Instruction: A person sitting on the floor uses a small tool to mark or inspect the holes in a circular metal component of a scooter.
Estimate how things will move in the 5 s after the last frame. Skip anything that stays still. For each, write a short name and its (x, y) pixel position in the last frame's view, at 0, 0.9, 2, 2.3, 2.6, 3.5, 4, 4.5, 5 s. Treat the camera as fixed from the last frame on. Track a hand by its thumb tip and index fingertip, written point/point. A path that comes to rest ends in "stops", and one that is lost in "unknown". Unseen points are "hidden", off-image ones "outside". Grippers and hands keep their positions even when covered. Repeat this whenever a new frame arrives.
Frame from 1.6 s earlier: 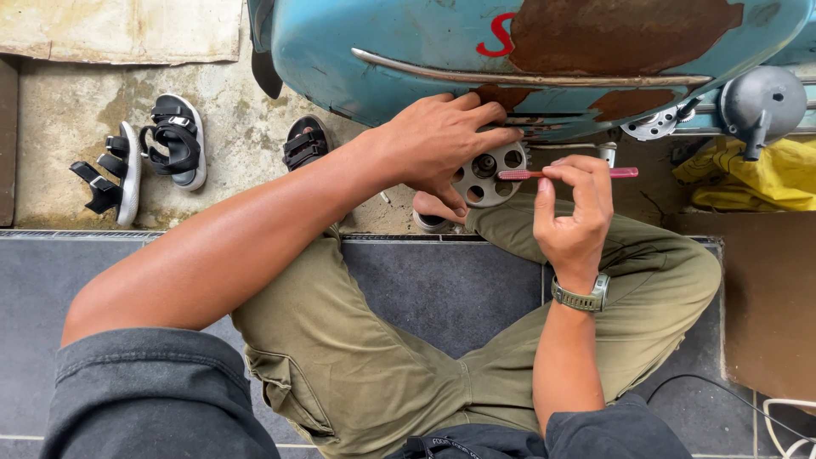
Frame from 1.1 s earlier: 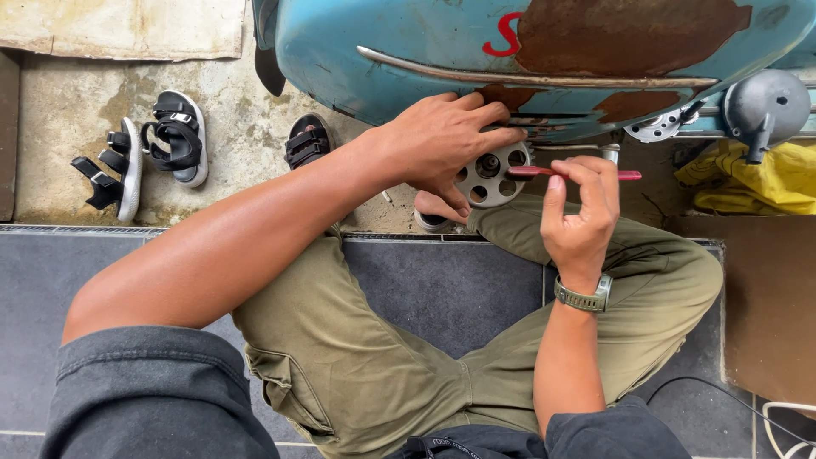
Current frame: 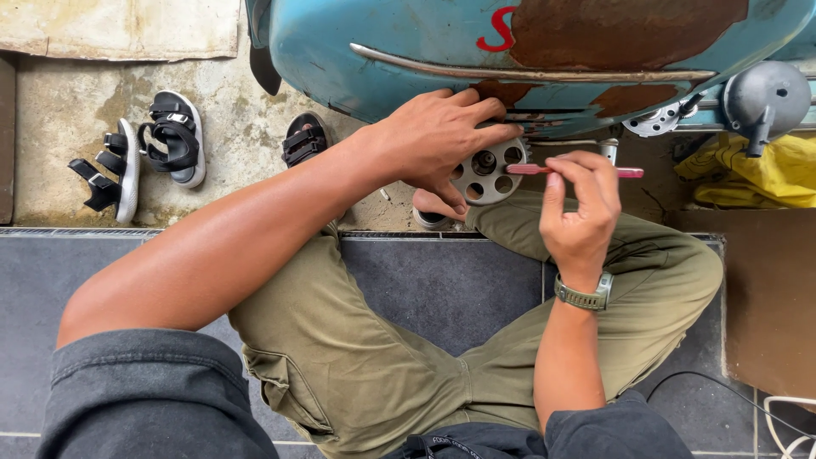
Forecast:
pink toothbrush: (575, 171) (570, 170) (572, 171) (560, 174) (567, 173) (553, 170) (561, 167) (569, 169) (565, 173)
round metal plate with holes: (486, 166) (485, 165) (485, 167) (487, 168) (487, 166) (469, 166) (482, 162) stops
left hand: (458, 206)/(513, 128) (457, 205)/(513, 127) (458, 206)/(514, 129) (458, 206)/(515, 131) (459, 204)/(515, 129) (512, 98)/(511, 40) (458, 196)/(506, 132) (439, 189)/(505, 132) (441, 193)/(505, 132)
right hand: (556, 168)/(545, 164) (549, 168)/(539, 160) (555, 169)/(546, 161) (543, 174)/(533, 165) (548, 172)/(540, 162) (531, 180)/(526, 161) (540, 178)/(535, 155) (551, 168)/(538, 157) (549, 171)/(542, 162)

